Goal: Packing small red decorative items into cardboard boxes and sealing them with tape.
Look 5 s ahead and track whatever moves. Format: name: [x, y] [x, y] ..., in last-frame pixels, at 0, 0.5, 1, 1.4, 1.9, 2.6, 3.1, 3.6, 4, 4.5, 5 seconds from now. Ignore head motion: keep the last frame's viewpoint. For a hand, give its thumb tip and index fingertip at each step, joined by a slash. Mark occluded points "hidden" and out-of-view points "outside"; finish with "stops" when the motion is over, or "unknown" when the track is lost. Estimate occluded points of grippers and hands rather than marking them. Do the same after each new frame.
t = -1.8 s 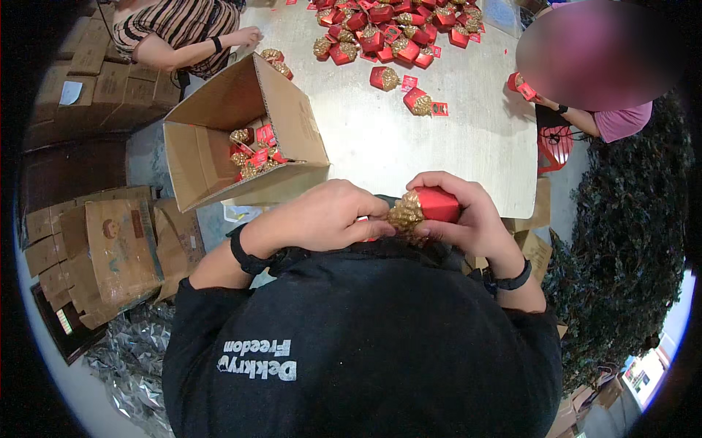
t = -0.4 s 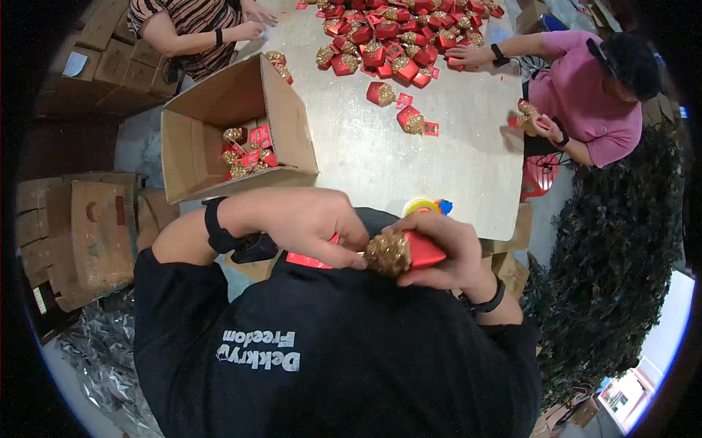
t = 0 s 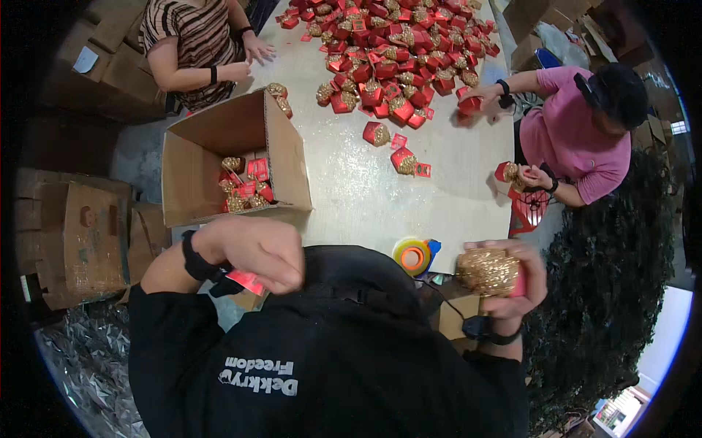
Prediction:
red and gold fries-shaped ornament: [491, 273] [392, 216] hidden hidden hidden [406, 220] stops
red paper hang tag: [247, 281] [353, 217] [369, 222] [383, 220] [378, 220] [389, 217] [383, 221] [384, 211] [379, 213] [379, 214] [379, 205]
left hand: [296, 288]/[260, 278] [347, 178]/[361, 199] [350, 190]/[371, 203] [357, 200]/[369, 193] [361, 201]/[368, 193] [374, 208]/[380, 203] [375, 210]/[382, 203] [371, 206]/[377, 200] [371, 204]/[371, 204] [366, 194]/[372, 196] [369, 199]/[365, 187]
right hand: [484, 309]/[504, 246] [386, 206]/[397, 212] [372, 218]/[362, 209] [387, 218]/[380, 211] [380, 221]/[385, 208] [384, 219]/[394, 207] [381, 222]/[390, 204] [381, 218]/[395, 194] [383, 220]/[389, 211] [389, 225]/[394, 218] [374, 219]/[383, 207]

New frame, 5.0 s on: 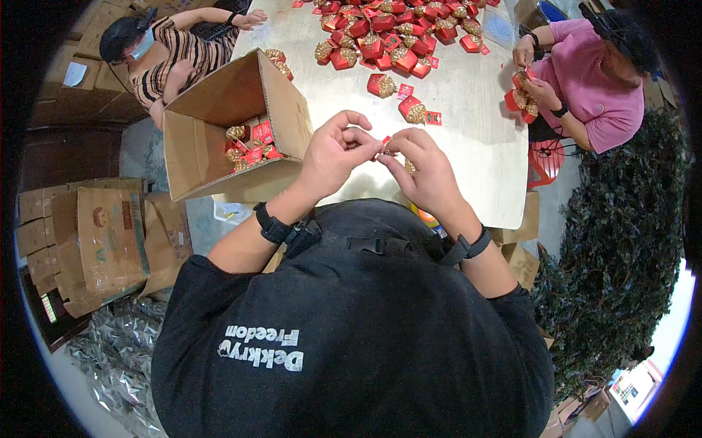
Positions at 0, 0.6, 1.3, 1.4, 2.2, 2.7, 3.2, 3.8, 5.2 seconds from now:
red and gold fries-shaped ornament: [412, 166] [412, 166] [412, 166] [429, 159] [409, 130] [388, 183] [393, 205] [391, 200] [364, 166]
red paper hang tag: [387, 147] [375, 140] [484, 130] [490, 143] [464, 122] [428, 195] [434, 216] [436, 216] [461, 147]
left hand: [376, 141]/[370, 130] [358, 136]/[357, 134] [410, 159]/[414, 149] [415, 167]/[427, 160] [398, 175]/[398, 131] [377, 227]/[386, 170] [382, 239]/[390, 181] [388, 229]/[387, 172] [370, 190]/[357, 146]
right hand: [383, 161]/[391, 149] [409, 145]/[404, 141] [455, 168]/[451, 166] [456, 182]/[454, 177] [427, 176]/[429, 176] [408, 215]/[416, 215] [413, 227]/[426, 226] [406, 216]/[416, 206] [417, 161]/[413, 167]

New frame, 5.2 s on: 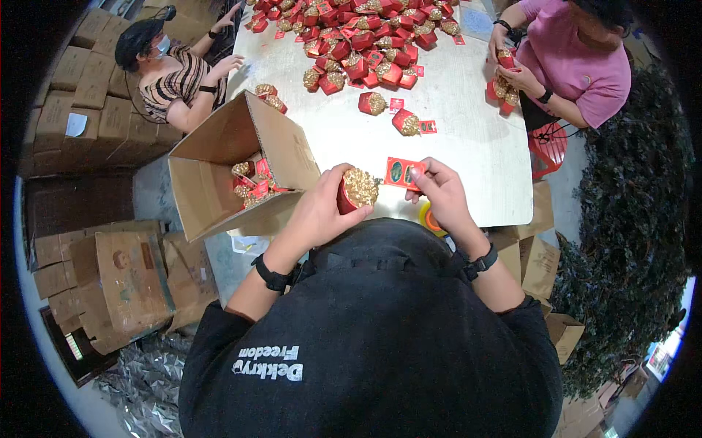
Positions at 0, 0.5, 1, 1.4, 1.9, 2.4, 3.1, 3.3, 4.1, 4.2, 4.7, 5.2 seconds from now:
red and gold fries-shaped ornament: [358, 189] [351, 185] [480, 145] [488, 150] [488, 150] [488, 150] hidden hidden hidden hidden hidden hidden
red paper hang tag: [403, 173] [400, 176] [473, 152] [468, 160] [462, 155] [462, 155] hidden hidden hidden hidden hidden hidden
open cardboard box: [244, 168] [244, 168] [244, 168] [244, 168] [244, 168] [286, 170] [334, 179] [328, 163] [321, 158] stops
bunch of red and gold ornaments: [269, 99] [269, 99] [269, 99] [269, 99] [269, 99] [269, 99] [269, 99] [269, 99] [261, 115] [241, 108] [237, 94] [327, 128]
left hand: [369, 211]/[351, 169] [360, 204]/[340, 164] [354, 226]/[347, 203] [348, 225]/[342, 204] [283, 173]/[256, 154] [370, 201]/[365, 201] [259, 151]/[256, 152] [262, 134]/[247, 128] [242, 115]/[239, 116] [222, 105]/[219, 105] [237, 89]/[237, 82] [325, 157]/[314, 151]
right hand: [410, 175]/[408, 181] [414, 170]/[411, 181] [471, 144]/[469, 148] [473, 157]/[469, 161] [467, 168]/[460, 168] [469, 169]/[468, 173] [410, 177]/[403, 130] [422, 179]/[413, 134] [416, 171]/[401, 126] [414, 172]/[399, 126] [411, 156]/[400, 118] [408, 164]/[394, 122]

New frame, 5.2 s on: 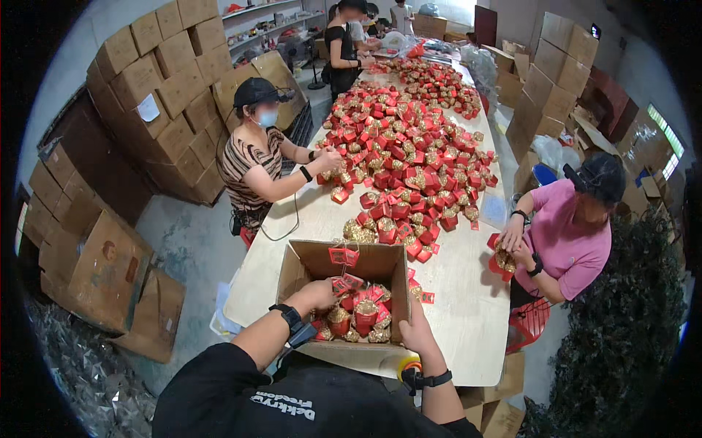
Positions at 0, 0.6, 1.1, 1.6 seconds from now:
bunch of red and gold ornaments: [352, 274] [357, 277] [358, 290] [344, 302]
left hand: [340, 296]/[333, 286] [362, 262]/[364, 266] [360, 290]/[368, 288] [337, 274]/[335, 250]

